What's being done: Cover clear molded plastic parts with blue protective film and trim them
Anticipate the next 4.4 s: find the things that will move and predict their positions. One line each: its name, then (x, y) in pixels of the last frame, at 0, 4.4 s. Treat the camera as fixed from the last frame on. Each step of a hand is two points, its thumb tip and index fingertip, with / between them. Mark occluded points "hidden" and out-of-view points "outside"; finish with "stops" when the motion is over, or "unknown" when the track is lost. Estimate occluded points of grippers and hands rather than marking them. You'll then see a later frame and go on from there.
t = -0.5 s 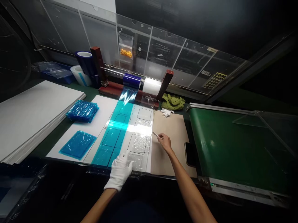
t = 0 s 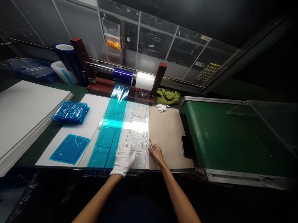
slim utility knife: (151, 145) (149, 170)
film-covered plastic panel: (135, 141) (111, 140)
left hand: (135, 151)/(132, 141) (109, 139)/(106, 132)
right hand: (149, 147)/(149, 148) (151, 171)/(151, 172)

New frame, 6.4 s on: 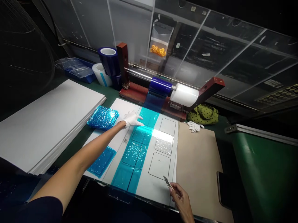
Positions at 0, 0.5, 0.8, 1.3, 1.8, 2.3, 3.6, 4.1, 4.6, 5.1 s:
slim utility knife: (168, 183) (144, 171) (129, 169) (128, 169) (149, 179) (152, 180) (133, 141) (149, 148) (156, 161) (147, 174)
blue film end piece: (126, 178) (126, 178) (126, 178) (126, 178) (125, 181) (107, 176) hidden hidden hidden hidden
right hand: (170, 187)/(168, 186) (149, 175)/(142, 167) (134, 171)/(126, 166) (132, 170)/(125, 166) (154, 182)/(147, 177) (159, 186)/(151, 178) (136, 142)/(131, 141) (152, 149)/(146, 148) (161, 163)/(155, 159) (148, 176)/(149, 176)

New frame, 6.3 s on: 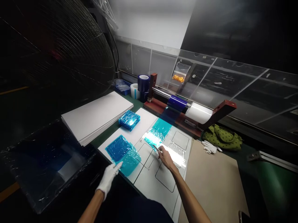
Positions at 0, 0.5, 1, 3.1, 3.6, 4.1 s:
slim utility knife: (157, 149) (165, 160) (181, 176) (204, 198) stops
film-covered plastic panel: (128, 159) (118, 149) stops
left hand: (124, 162)/(120, 168) (112, 146)/(112, 152) (120, 148)/(119, 150) unknown
right hand: (159, 152)/(158, 151) (167, 163)/(166, 164) (186, 177)/(184, 178) unknown

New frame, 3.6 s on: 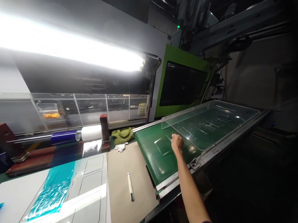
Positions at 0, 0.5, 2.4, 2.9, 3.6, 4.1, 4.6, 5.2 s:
clear molded plastic panel: (164, 146) (107, 118) hidden hidden hidden hidden hidden hidden
clear molded plastic panel: (189, 146) hidden hidden hidden hidden outside outside outside
clear plastic sprue: (175, 137) (131, 115) hidden hidden hidden hidden outside outside
right hand: (173, 136)/(172, 137) (133, 116)/(128, 113) unknown

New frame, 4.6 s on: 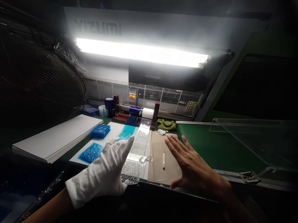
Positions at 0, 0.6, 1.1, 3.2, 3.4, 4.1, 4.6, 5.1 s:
slim utility knife: (164, 160) (164, 160) (164, 160) (164, 160) (164, 160) (157, 194) (159, 218) outside
clear molded plastic panel: (127, 162) (126, 166) (125, 163) hidden (115, 163) (143, 188) (155, 213) (156, 214)
clear molded plastic panel: (168, 164) (162, 167) (159, 161) (156, 142) stops
left hand: (130, 175)/(134, 137) (137, 185)/(132, 144) (127, 181)/(136, 149) unknown
right hand: (170, 186)/(165, 139) (162, 195)/(159, 148) (160, 177)/(152, 140) (161, 147)/(165, 148) (163, 151)/(164, 155) (149, 196)/(147, 194) outside/(151, 207) outside

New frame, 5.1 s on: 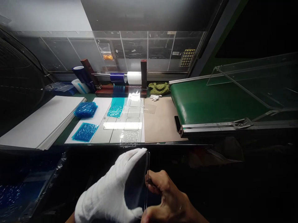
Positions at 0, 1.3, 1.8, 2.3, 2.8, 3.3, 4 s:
slim utility knife: (151, 181) (161, 129) stops
clear molded plastic panel: (143, 183) (128, 170) (134, 168) (125, 170) (118, 172) (135, 158) (120, 150)
red air blow gun: hidden hidden hidden (184, 172) (196, 155) hidden hidden
left hand: (144, 211)/(146, 153) (130, 159)/(134, 160) (130, 157)/(133, 161) (122, 162)/(125, 164) (115, 160)/(125, 156) (122, 148)/(144, 148) (104, 145)/(127, 141)

